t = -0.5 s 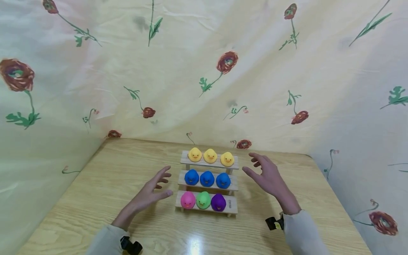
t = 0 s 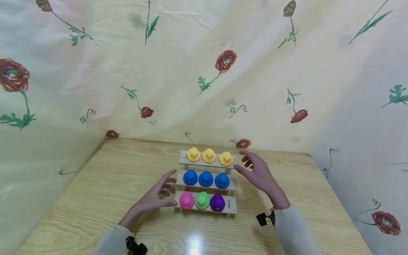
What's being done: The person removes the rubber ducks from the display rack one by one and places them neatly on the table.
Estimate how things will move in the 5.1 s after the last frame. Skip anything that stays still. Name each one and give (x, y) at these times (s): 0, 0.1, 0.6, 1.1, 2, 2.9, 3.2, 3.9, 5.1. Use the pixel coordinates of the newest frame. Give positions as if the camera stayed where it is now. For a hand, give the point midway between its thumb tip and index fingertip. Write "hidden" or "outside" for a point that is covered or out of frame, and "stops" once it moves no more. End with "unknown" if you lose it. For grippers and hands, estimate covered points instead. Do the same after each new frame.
yellow rubber duck: (226, 159) (226, 159) (226, 159) (226, 159) (226, 158) (242, 157) (248, 158) (253, 167) (246, 179)
right hand: (247, 159) (246, 159) (242, 159) (237, 158) (235, 158) (253, 158) (259, 158) (263, 167) (258, 178)

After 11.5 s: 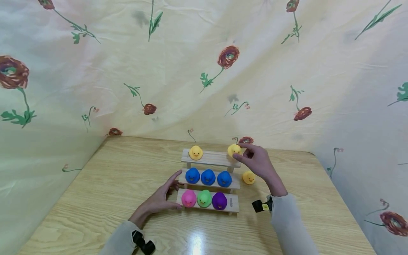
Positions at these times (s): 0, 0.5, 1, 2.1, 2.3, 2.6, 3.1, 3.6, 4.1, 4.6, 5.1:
yellow rubber duck: (234, 151) (246, 152) (255, 158) (259, 172) (259, 174) stops
right hand: (245, 151) (257, 153) (265, 158) (271, 171) (271, 173) (271, 177) (270, 179) (271, 179) (270, 171) (261, 161) (247, 151)

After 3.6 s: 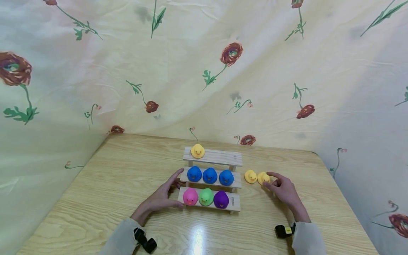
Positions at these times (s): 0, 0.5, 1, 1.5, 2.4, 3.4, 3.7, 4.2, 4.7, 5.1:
right hand: (275, 178) (274, 170) (265, 160) (251, 150) (226, 144) unknown

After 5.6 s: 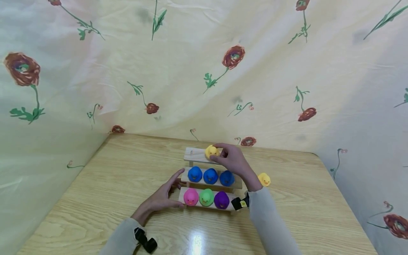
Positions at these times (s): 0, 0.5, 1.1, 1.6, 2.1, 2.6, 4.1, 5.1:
yellow rubber duck: (212, 152) (224, 153) (240, 158) (257, 163) (264, 166) (273, 171) (277, 183) (277, 182)
right hand: (221, 152) (235, 154) (251, 157) (268, 162) (275, 166) (283, 170) (288, 182) (287, 175)

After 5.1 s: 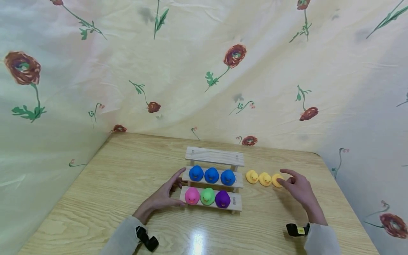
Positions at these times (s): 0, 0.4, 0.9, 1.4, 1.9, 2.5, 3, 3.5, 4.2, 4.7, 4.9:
blue rubber duck: (228, 178) (228, 178) (228, 178) (228, 178) (228, 178) (228, 177) (228, 176) (229, 176) (238, 173) (247, 173) (251, 174)
right hand: (288, 174) (282, 168) (266, 167) (250, 171) (240, 176) (237, 178) (237, 179) (238, 177) (248, 174) (257, 175) (261, 175)

